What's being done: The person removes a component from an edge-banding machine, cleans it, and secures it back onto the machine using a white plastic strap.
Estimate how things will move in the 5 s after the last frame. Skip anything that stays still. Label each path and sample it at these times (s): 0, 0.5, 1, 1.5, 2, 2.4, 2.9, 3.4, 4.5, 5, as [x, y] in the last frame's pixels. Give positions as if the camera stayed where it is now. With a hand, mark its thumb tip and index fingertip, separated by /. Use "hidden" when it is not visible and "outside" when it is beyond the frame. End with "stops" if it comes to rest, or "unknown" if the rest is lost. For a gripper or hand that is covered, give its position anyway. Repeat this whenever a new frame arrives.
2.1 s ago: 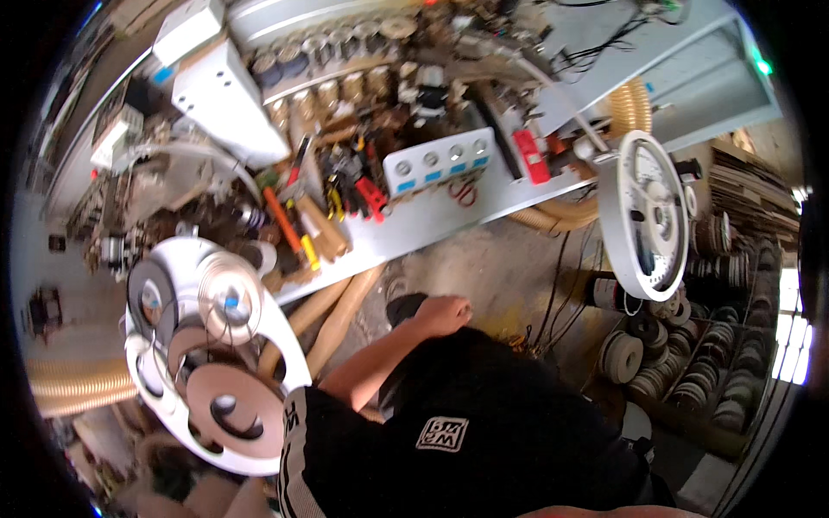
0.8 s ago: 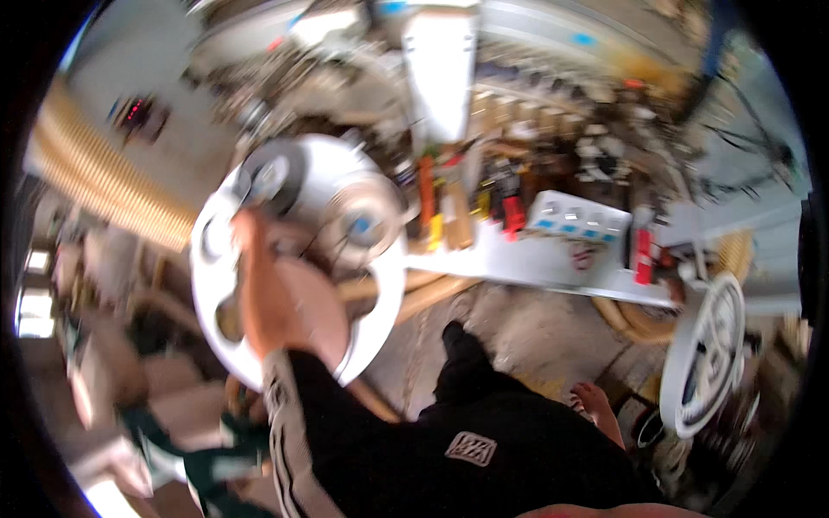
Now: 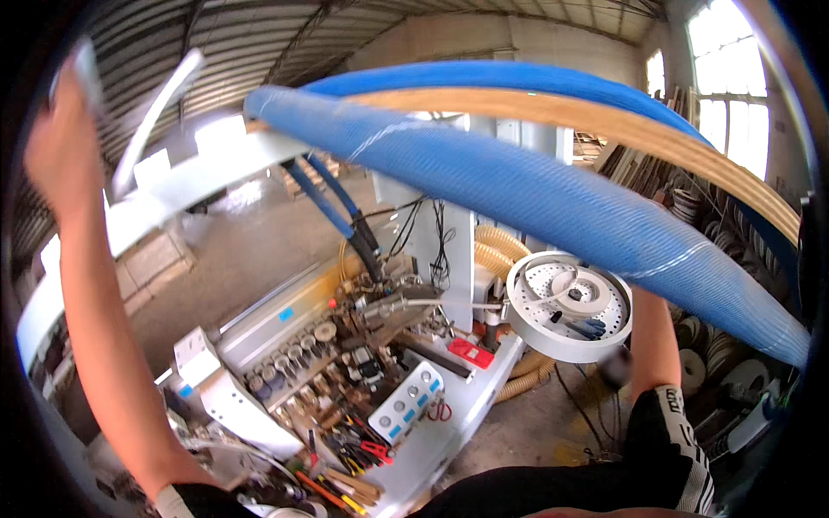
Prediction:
white plastic strap: [155, 110] [597, 45] [596, 52] [577, 143] [520, 290] [492, 265] [429, 178] [467, 101] [511, 106] [500, 134]
left hand: [91, 83]/[91, 80] [606, 25]/[590, 15] [606, 45]/[581, 38] [522, 45]/[496, 34] [471, 31]/[455, 25] [421, 58]/[416, 54] [417, 117]/[460, 111] [496, 67]/[523, 71] [522, 95]/[535, 106] [508, 78]/[513, 105]
right hand: [615, 203]/[610, 199] [636, 94]/[622, 61] [584, 128]/[578, 116] [565, 216]/[566, 213] [502, 306]/[496, 293] [476, 324]/[506, 310] [498, 230]/[493, 208] [520, 203]/[544, 197] [524, 110]/[551, 146] [493, 127]/[568, 114]

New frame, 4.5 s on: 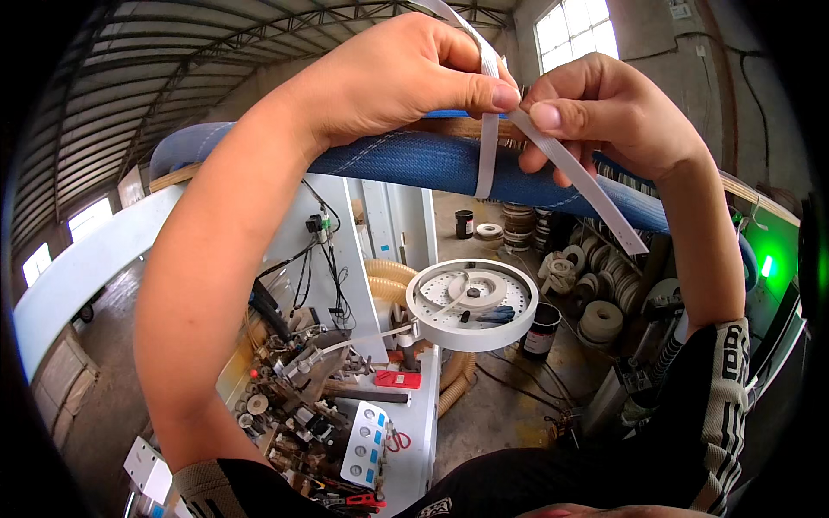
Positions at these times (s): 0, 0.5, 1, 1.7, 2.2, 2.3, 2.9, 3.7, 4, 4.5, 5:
white plastic strap: [499, 110] [478, 133] [497, 162] [477, 126] [439, 145] [430, 147] [440, 120] [454, 136] [445, 174] [465, 122] [459, 124]
left hand: [515, 102]/[504, 111] [508, 89]/[496, 110] [505, 88]/[500, 85] [469, 40]/[452, 96] [420, 65]/[388, 85] [421, 62]/[388, 81] [466, 17]/[460, 44] [492, 21]/[482, 67] [545, 117]/[522, 133] [509, 79]/[482, 106] [491, 85]/[485, 79]
right hand: [529, 112]/[526, 138] [467, 129]/[515, 117] [476, 105]/[489, 108] [494, 167]/[532, 146] [511, 243]/[539, 247] [520, 246]/[541, 246] [470, 252]/[482, 239] [581, 177]/[549, 204] [557, 49]/[544, 61] [508, 114]/[504, 122] [473, 96]/[498, 84]

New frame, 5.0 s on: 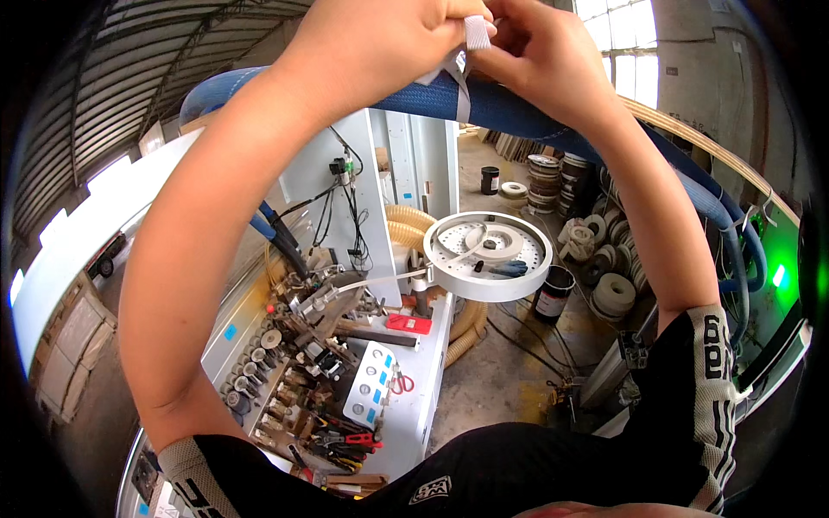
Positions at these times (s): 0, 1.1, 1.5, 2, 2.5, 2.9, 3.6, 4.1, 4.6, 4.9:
white plastic strap: [460, 67] [455, 62] [427, 68] [378, 67] [378, 67] hidden hidden hidden hidden hidden
blue and grey work glove: [503, 268] [503, 268] [503, 268] [503, 268] [503, 268] [503, 268] [503, 268] [503, 268] [501, 273] [469, 277]
left hand: [476, 30]/[475, 26] [413, 16]/[395, 33] [380, 17]/[352, 33] [424, 361]/[417, 337] [475, 448]/[472, 441] [481, 435]/[478, 428] [480, 444]/[478, 442] [462, 459]/[462, 461] [489, 308]/[487, 308] [487, 280]/[483, 288]
right hand: [469, 41]/[494, 33] [503, 115]/[529, 118] [500, 161]/[528, 171] [517, 344]/[517, 341] [707, 226]/[686, 218] [717, 208]/[701, 200] [548, 370]/[549, 375] [531, 395]/[540, 393] [513, 279]/[510, 272] [495, 282]/[489, 278]

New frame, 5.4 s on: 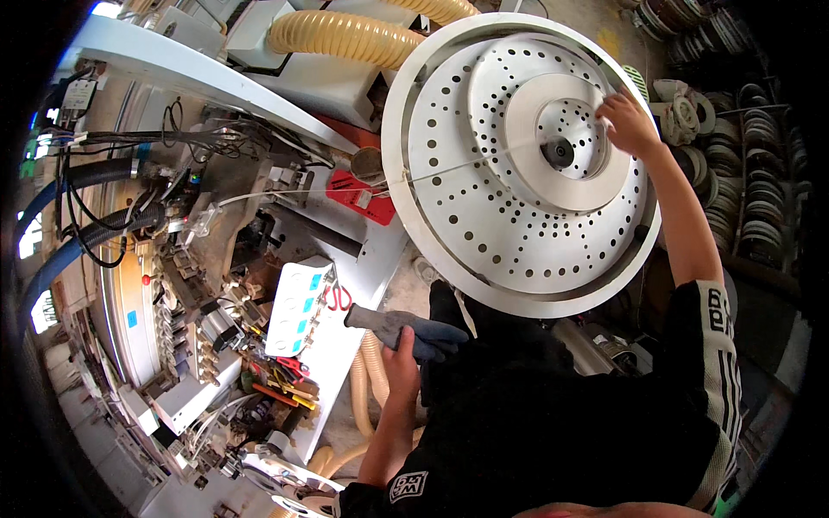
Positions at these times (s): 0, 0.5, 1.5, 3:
blue and grey work glove: [407, 332] [406, 322] [376, 356] [593, 291]
cream roll of edge banding tape: [566, 141] [569, 142] [521, 148] [591, 146]
left hand: [408, 328]/[407, 320] [407, 321]/[414, 320] [379, 348]/[386, 345] [587, 307]/[587, 290]
right hand: [614, 131]/[601, 120] [613, 233]/[612, 223] [453, 146]/[462, 120] [653, 297]/[654, 302]

